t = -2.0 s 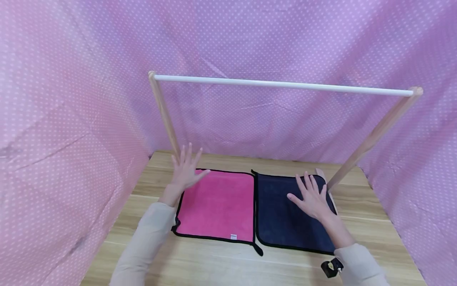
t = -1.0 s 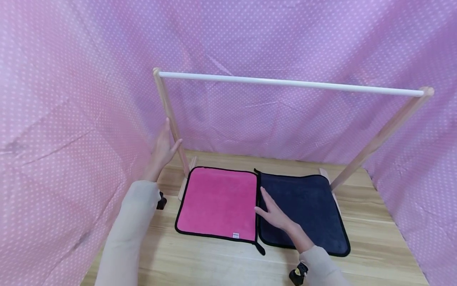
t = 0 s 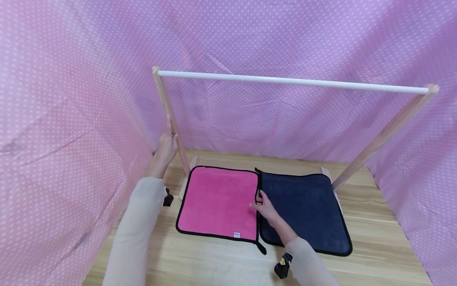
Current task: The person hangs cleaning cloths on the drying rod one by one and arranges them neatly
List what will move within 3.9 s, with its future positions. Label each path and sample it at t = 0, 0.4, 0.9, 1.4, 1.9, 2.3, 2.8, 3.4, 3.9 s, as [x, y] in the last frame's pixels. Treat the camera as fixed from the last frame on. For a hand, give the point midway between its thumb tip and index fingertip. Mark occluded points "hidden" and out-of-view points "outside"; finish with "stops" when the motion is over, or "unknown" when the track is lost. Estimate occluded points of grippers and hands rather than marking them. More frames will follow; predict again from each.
pink cloth with black trim: [221, 202] [220, 202] [220, 203] [218, 202] [220, 199] [229, 193] [244, 170] [239, 155] [236, 135]
right hand: [255, 199] [253, 202] [248, 208] [243, 198] [240, 183] [240, 172] [247, 150] [244, 130] [242, 104]

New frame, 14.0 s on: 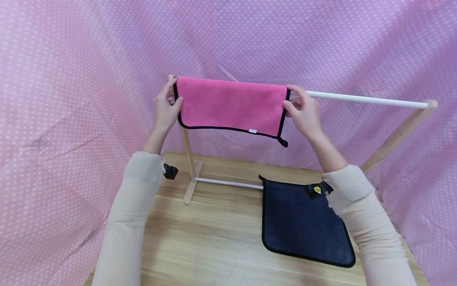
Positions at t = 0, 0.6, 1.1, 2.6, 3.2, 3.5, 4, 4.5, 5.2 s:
left hand: [175, 87] [177, 93] [176, 102] [186, 139] stops
right hand: [284, 93] [283, 105] [282, 118] [294, 162] [303, 187] [304, 198] [318, 209] [334, 221] [347, 228]

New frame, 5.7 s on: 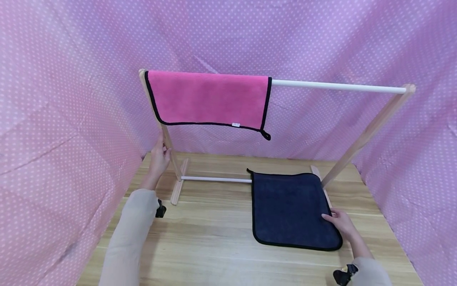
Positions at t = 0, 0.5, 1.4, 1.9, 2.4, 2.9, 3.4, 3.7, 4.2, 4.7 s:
dark navy cloth with black trim: [293, 210] [291, 210] [292, 202] [300, 189] [308, 183] [316, 176] [327, 158] [332, 146] [331, 118] [332, 104]
right hand: [325, 215] [321, 203] [313, 177] [320, 165] [330, 154] [341, 142] [353, 120] [350, 105] [361, 74] [366, 46]

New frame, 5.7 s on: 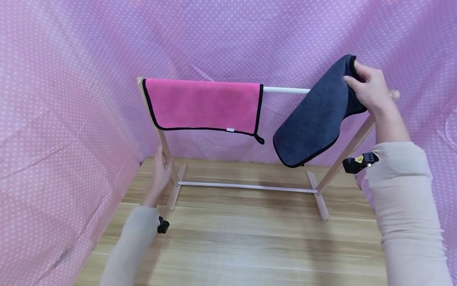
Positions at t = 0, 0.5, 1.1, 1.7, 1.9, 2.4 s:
left hand: [164, 151] [205, 166] [260, 160] [274, 148] [276, 147] unknown

